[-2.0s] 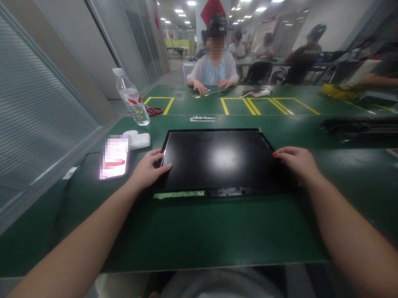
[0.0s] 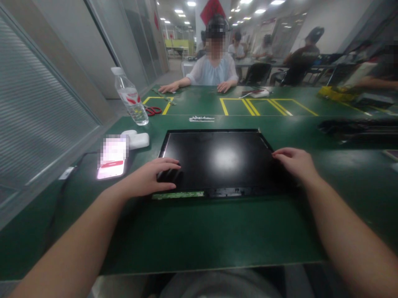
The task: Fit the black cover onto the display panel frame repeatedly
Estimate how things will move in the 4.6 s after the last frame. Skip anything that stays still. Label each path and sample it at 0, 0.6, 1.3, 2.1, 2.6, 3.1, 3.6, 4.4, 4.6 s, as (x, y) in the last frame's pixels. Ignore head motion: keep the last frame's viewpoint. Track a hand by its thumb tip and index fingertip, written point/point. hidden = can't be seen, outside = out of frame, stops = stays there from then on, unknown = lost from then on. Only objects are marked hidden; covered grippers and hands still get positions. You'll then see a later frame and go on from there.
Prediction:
left hand: (175, 185)/(181, 171) (170, 188)/(181, 173) (171, 188)/(181, 173) (170, 187)/(181, 175) (171, 187)/(182, 175) (170, 170)/(175, 163) (166, 167)/(171, 159) (162, 162)/(162, 157) (162, 161)/(163, 157)
right hand: (275, 155)/(273, 157) (267, 161)/(261, 154) (265, 164)/(257, 160) (265, 165)/(257, 161) (265, 163)/(259, 161) (265, 163)/(258, 160) (265, 163)/(259, 160) (275, 156)/(270, 153) (275, 156)/(270, 154)

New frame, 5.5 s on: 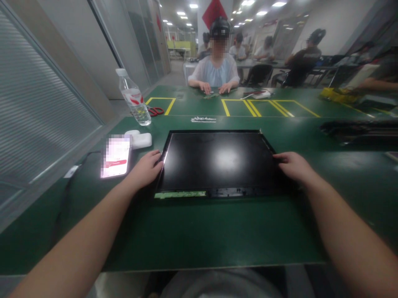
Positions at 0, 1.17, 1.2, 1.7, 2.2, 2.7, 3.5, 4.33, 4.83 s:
black flat cover panel: (221, 160) (222, 160) (222, 160) (217, 155) (217, 155) (217, 155) (216, 153) (218, 145) (231, 150)
left hand: (164, 161)/(165, 157) (163, 162)/(166, 156) (163, 162)/(166, 157) (160, 153)/(159, 146) (165, 152)/(161, 145) (167, 154)/(167, 147) (168, 154)/(169, 142) (166, 152)/(161, 134) (160, 145)/(161, 140)
right hand: (278, 165)/(269, 159) (281, 166)/(271, 158) (282, 166)/(271, 158) (277, 162)/(271, 158) (277, 162)/(271, 159) (278, 163)/(271, 158) (277, 163)/(270, 159) (286, 150)/(285, 146) (299, 150)/(301, 144)

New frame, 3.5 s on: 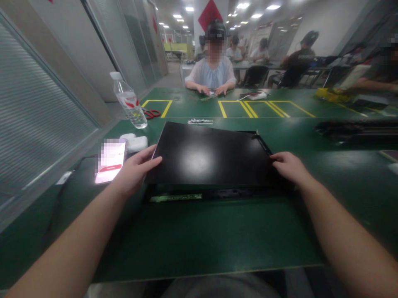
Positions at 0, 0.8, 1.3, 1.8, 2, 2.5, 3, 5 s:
black flat cover panel: (213, 155) (214, 147) (227, 152) (271, 137) (292, 135) (310, 141) (306, 142) (234, 153)
left hand: (163, 158)/(165, 146) (160, 156)/(156, 138) (155, 149)/(156, 143) (162, 161)/(161, 152) (168, 169)/(168, 155) (171, 171)/(170, 160) (171, 171)/(171, 160) (156, 151)/(166, 151)
right hand: (274, 164)/(267, 160) (282, 151)/(281, 147) (295, 151)/(296, 145) (313, 146)/(322, 143) (324, 145)/(331, 140) (341, 151)/(349, 151) (330, 154)/(339, 152) (301, 145)/(299, 144)

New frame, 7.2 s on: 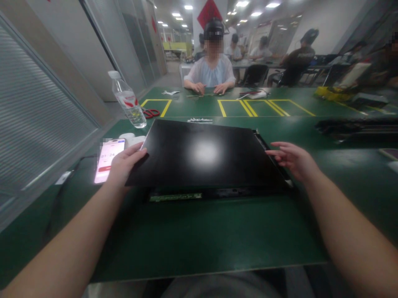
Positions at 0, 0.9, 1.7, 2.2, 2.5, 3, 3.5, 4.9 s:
black flat cover panel: (207, 154) (213, 159) stops
left hand: (149, 150)/(145, 143) (164, 158)/(163, 152) (164, 162)/(163, 151) (163, 162)/(165, 151) (166, 163)/(165, 149) (167, 166)/(164, 152) stops
right hand: (277, 149)/(273, 146) (274, 152)/(274, 150) (269, 154)/(268, 153) (268, 155)/(267, 153) (269, 155)/(267, 153) (270, 156)/(267, 155) stops

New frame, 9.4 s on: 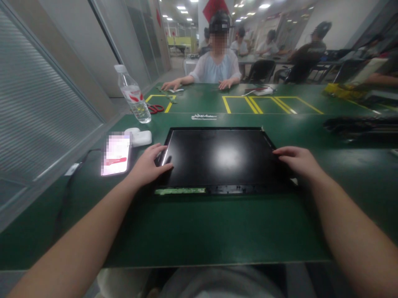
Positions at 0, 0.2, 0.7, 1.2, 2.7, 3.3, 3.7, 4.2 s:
left hand: (174, 163)/(168, 149) (177, 173)/(176, 156) (173, 185)/(181, 168) stops

